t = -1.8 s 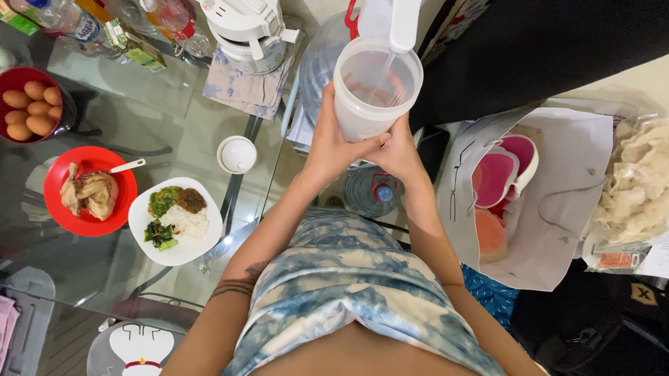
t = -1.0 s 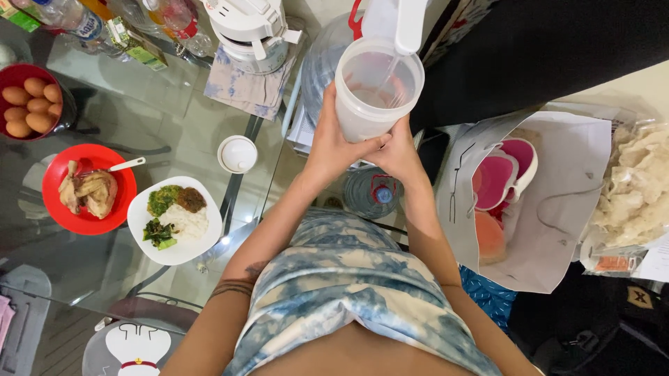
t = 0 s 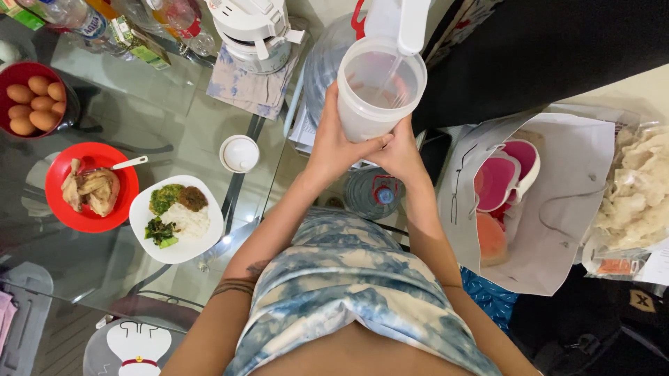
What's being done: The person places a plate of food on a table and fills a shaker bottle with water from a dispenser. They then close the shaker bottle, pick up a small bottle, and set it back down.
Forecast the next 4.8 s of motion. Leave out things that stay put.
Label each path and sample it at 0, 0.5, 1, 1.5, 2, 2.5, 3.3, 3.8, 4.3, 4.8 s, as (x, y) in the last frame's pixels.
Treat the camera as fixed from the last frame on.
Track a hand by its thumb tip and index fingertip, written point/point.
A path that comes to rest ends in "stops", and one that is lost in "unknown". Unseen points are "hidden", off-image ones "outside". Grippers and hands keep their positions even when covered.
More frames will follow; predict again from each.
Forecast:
translucent shaker bottle: (379, 90) (382, 89) (386, 90) (385, 91) (386, 90) (385, 87) (382, 89) (391, 92) stops
left hand: (387, 141)/(346, 74) (390, 140)/(349, 73) (392, 142)/(349, 74) (392, 143)/(352, 73) (393, 142)/(350, 73) (392, 141)/(349, 71) (382, 139)/(351, 70) (372, 177)/(354, 84) (382, 156)/(354, 82) (388, 147)/(356, 77)
right hand: (350, 152)/(396, 76) (353, 152)/(399, 79) (354, 151)/(403, 79) (353, 150)/(401, 77) (352, 150)/(400, 76) (350, 151)/(400, 73) (354, 145)/(400, 75) (360, 142)/(408, 71) stops

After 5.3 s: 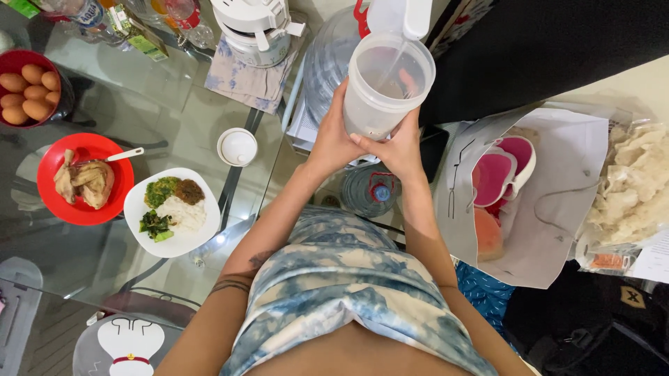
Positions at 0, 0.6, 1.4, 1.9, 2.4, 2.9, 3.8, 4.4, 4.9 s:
right hand: (353, 137)/(403, 70) (354, 138)/(406, 73) (357, 142)/(407, 73) (423, 113)/(428, 79) (449, 104)/(429, 117) (422, 104)/(432, 91) (359, 139)/(412, 73) (354, 137)/(408, 74) (353, 137)/(405, 74)

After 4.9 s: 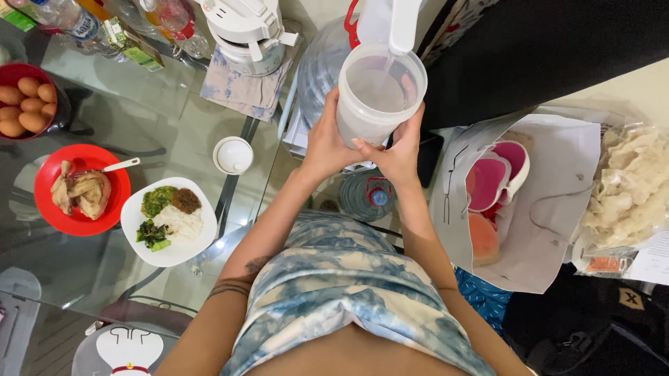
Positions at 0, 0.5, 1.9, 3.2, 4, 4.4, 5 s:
right hand: (353, 143)/(404, 80) (352, 142)/(404, 80) (353, 140)/(406, 79) (406, 137)/(415, 77) (469, 19)/outside (478, 28)/outside (477, 29)/outside

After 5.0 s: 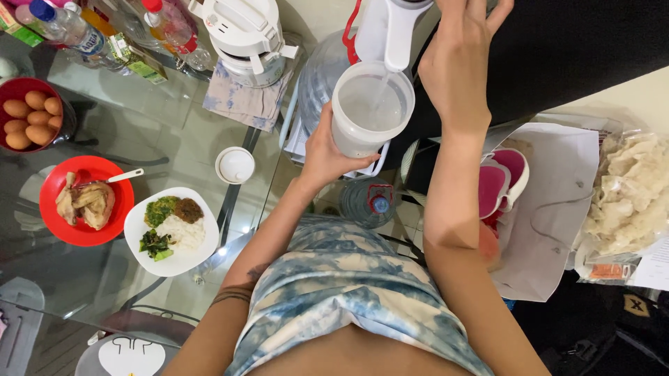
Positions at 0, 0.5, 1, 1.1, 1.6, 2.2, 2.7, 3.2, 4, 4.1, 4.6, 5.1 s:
translucent shaker bottle: (371, 108) (369, 107) (367, 107) (367, 107) (365, 107) (360, 105) (357, 100) (272, 154) (215, 189) (217, 186) (211, 182) (207, 182)
left hand: (376, 157)/(342, 97) (375, 156)/(341, 96) (374, 155)/(340, 96) (374, 155)/(339, 96) (374, 154)/(337, 97) (371, 151)/(333, 95) (369, 147)/(328, 93) (298, 184)/(243, 154) (246, 205)/(188, 193) (247, 201)/(190, 189) (243, 197)/(182, 188) (236, 196)/(180, 191)
right hand: (458, 37)/outside (452, 38)/outside (451, 40)/outside (451, 39)/outside (447, 38)/outside (442, 34)/outside (439, 25)/outside (343, 144)/(352, 121) (258, 190)/(251, 174) (254, 184)/(246, 167) (275, 186)/(266, 166) (276, 143)/(273, 160)

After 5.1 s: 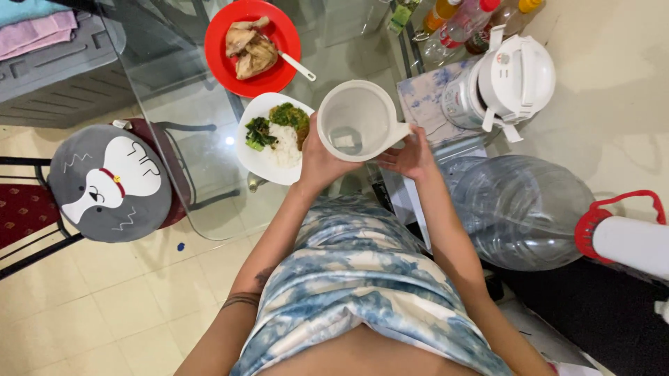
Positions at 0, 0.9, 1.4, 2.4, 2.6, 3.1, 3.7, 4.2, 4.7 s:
translucent shaker bottle: (358, 121) (373, 128) (366, 133) (367, 136) (367, 128) (371, 141) (370, 140) (376, 127) (374, 129)
white shaker lid: hidden (402, 117) (391, 119) (393, 120) (392, 108) (398, 133) (377, 129) (386, 113) (384, 117)
left hand: (364, 156)/(331, 105) (379, 166)/(348, 104) (379, 166)/(352, 104) (381, 172)/(364, 107) (384, 157)/(353, 95) (379, 176)/(366, 105) (371, 174)/(352, 110) (382, 160)/(356, 96) (378, 146)/(362, 108)
right hand: (414, 126)/(391, 129) (383, 160)/(448, 92) (378, 163)/(427, 106) (381, 169)/(387, 100) (358, 143)/(396, 76) (388, 198)/(419, 84) (374, 204)/(420, 101) (349, 160)/(419, 90) (352, 145)/(415, 95)

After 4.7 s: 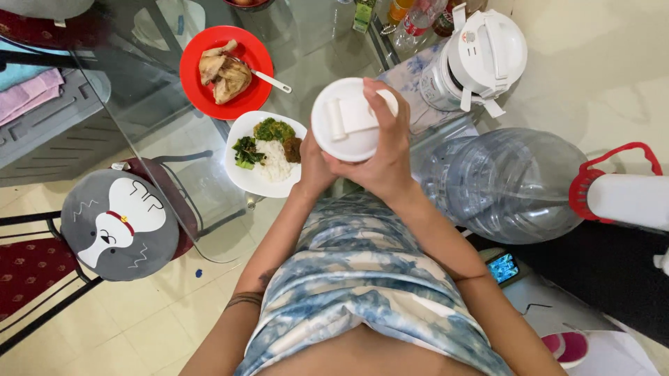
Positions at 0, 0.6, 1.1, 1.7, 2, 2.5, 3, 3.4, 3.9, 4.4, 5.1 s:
translucent shaker bottle: (350, 132) (346, 143) (317, 142) (321, 145) (322, 145) (323, 144) (327, 154) (329, 153) (331, 154) (333, 152) (344, 142)
white shaker lid: (353, 119) (349, 133) (320, 134) (322, 140) (323, 140) (324, 139) (329, 149) (330, 149) (332, 149) (335, 147) (345, 138)
clear bottle with red cap: (417, 22) (417, 22) (417, 22) (396, 65) (411, 59) (429, 41) stops
small green juice carton: (364, 15) (364, 15) (364, 15) (364, 15) (364, 15) (364, 15) (364, 15) (364, 15) (346, 49) (390, 71) (425, 55)
small metal key clip: hidden hidden (362, 65) (362, 65) (362, 65) (365, 60) (354, 77) (347, 90) stops
left hand: (357, 148)/(335, 114) (345, 147)/(332, 118) (339, 154)/(306, 124) (335, 155)/(304, 129) (333, 153)/(305, 129) (334, 153)/(304, 127) (337, 161)/(313, 129) (336, 157)/(315, 128) (337, 160)/(312, 131) (342, 160)/(315, 129) (328, 168)/(309, 126)
right hand: (327, 151)/(372, 92) (320, 158)/(367, 118) (385, 86)/(412, 54) (416, 47)/(427, 26) (430, 41)/(445, 18) (365, 80)/(363, 63) (362, 92)/(368, 69) (350, 67)/(361, 48) (368, 54)/(370, 35) (403, 64)/(396, 47) (363, 24)/outside

